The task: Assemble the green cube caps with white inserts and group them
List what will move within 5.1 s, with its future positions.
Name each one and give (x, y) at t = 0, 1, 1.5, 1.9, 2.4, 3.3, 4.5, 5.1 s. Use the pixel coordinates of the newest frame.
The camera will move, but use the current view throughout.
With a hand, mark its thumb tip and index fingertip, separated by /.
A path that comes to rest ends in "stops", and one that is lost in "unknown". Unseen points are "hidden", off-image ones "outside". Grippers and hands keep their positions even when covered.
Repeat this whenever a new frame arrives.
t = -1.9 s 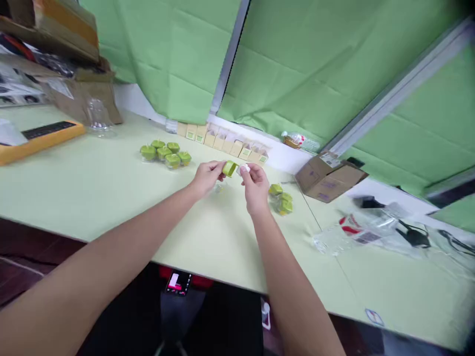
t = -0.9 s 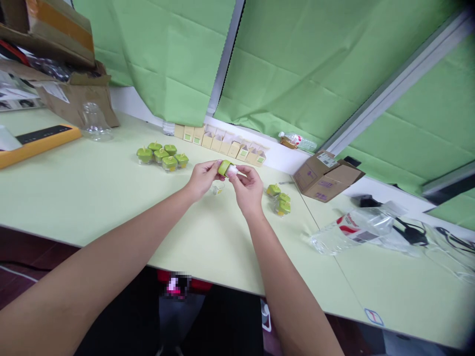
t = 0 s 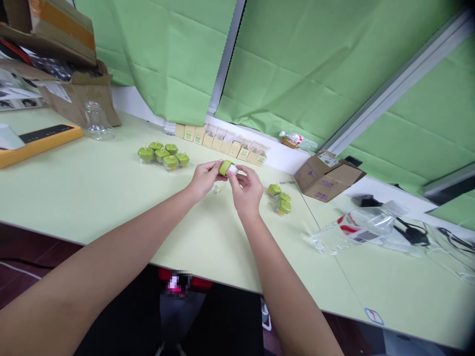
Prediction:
right hand: (231, 173)/(235, 167) (226, 178)/(229, 165) (232, 171)/(235, 166) (232, 173)/(234, 170) (243, 185)/(244, 180) (241, 185)/(239, 180) (239, 176)/(238, 174) (241, 177)/(238, 177)

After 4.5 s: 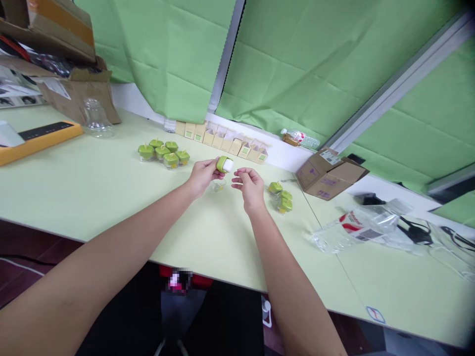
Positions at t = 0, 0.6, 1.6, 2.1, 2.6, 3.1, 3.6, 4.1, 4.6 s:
green cube cap: (222, 164) (223, 165) (224, 165) (223, 164) (222, 163) (217, 160) (221, 164) (225, 170) (228, 172)
white insert: (228, 165) (229, 166) (231, 167) (230, 165) (228, 165) (223, 161) (227, 167) (229, 174) (227, 178)
right hand: (240, 174)/(239, 172) (242, 175)/(239, 174) (236, 167)/(235, 169) (242, 167)/(240, 170) (232, 172)/(239, 180) (232, 172)/(239, 186) (232, 171)/(237, 188) (232, 170)/(234, 174) (229, 171)/(230, 168)

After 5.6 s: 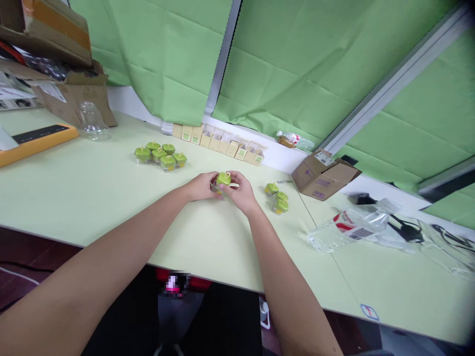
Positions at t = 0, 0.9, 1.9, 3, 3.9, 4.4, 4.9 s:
green cube cap: (223, 179) (221, 184) (220, 186) (203, 173) (183, 162) (180, 159) (180, 158)
small clear plastic cup: (219, 191) (220, 192) (221, 194) hidden hidden hidden (180, 164)
green cube cap: (271, 188) (271, 188) (271, 188) (271, 188) (271, 188) (253, 187) (234, 186)
left hand: (223, 199)/(223, 184) (223, 199)/(227, 185) (227, 190)/(228, 190) (204, 170)/(207, 171) (205, 175)/(204, 166) (200, 175)/(198, 168) (214, 181)/(213, 171)
right hand: (220, 186)/(225, 175) (220, 191)/(219, 182) (224, 184)/(223, 186) (233, 180)/(229, 185) (231, 183)/(228, 187) (261, 178)/(270, 176) unknown

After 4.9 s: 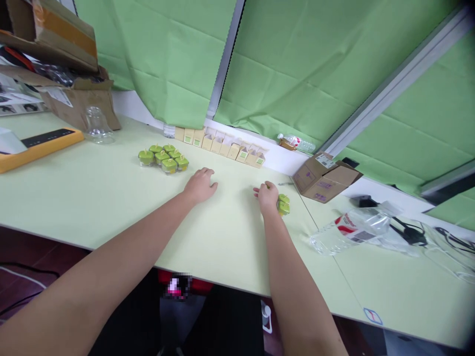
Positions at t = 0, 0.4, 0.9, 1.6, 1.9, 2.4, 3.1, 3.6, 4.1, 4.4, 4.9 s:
green cube cap: (237, 189) (221, 188) (250, 178) (230, 186) (230, 186) (228, 187) (226, 187) (223, 184) (224, 185) stops
white insert: hidden hidden (246, 181) (230, 191) (228, 193) (229, 192) (231, 191) (244, 180) hidden hidden hidden
small clear plastic cup: hidden hidden (218, 183) (208, 176) stops
left hand: (216, 184)/(215, 174) (229, 197)/(229, 177) (227, 189)/(225, 176) (224, 192)/(239, 182) (223, 193)/(237, 184) (225, 194)/(242, 185) (228, 195)/(237, 185) (227, 191)/(231, 180) (226, 191)/(231, 181) (226, 191)/(232, 181) (224, 192)/(235, 182)

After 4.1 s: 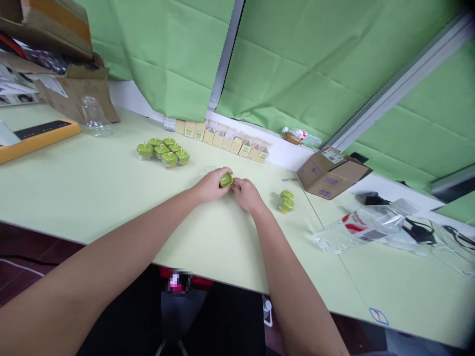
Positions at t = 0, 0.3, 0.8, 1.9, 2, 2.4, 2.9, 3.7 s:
right hand: (235, 185)/(228, 184) (232, 187)/(231, 176) (228, 182)/(222, 180) (234, 184)/(225, 186) (234, 184)/(226, 186) (236, 179)/(232, 179) (244, 177)/(240, 171) (234, 182)/(231, 181)

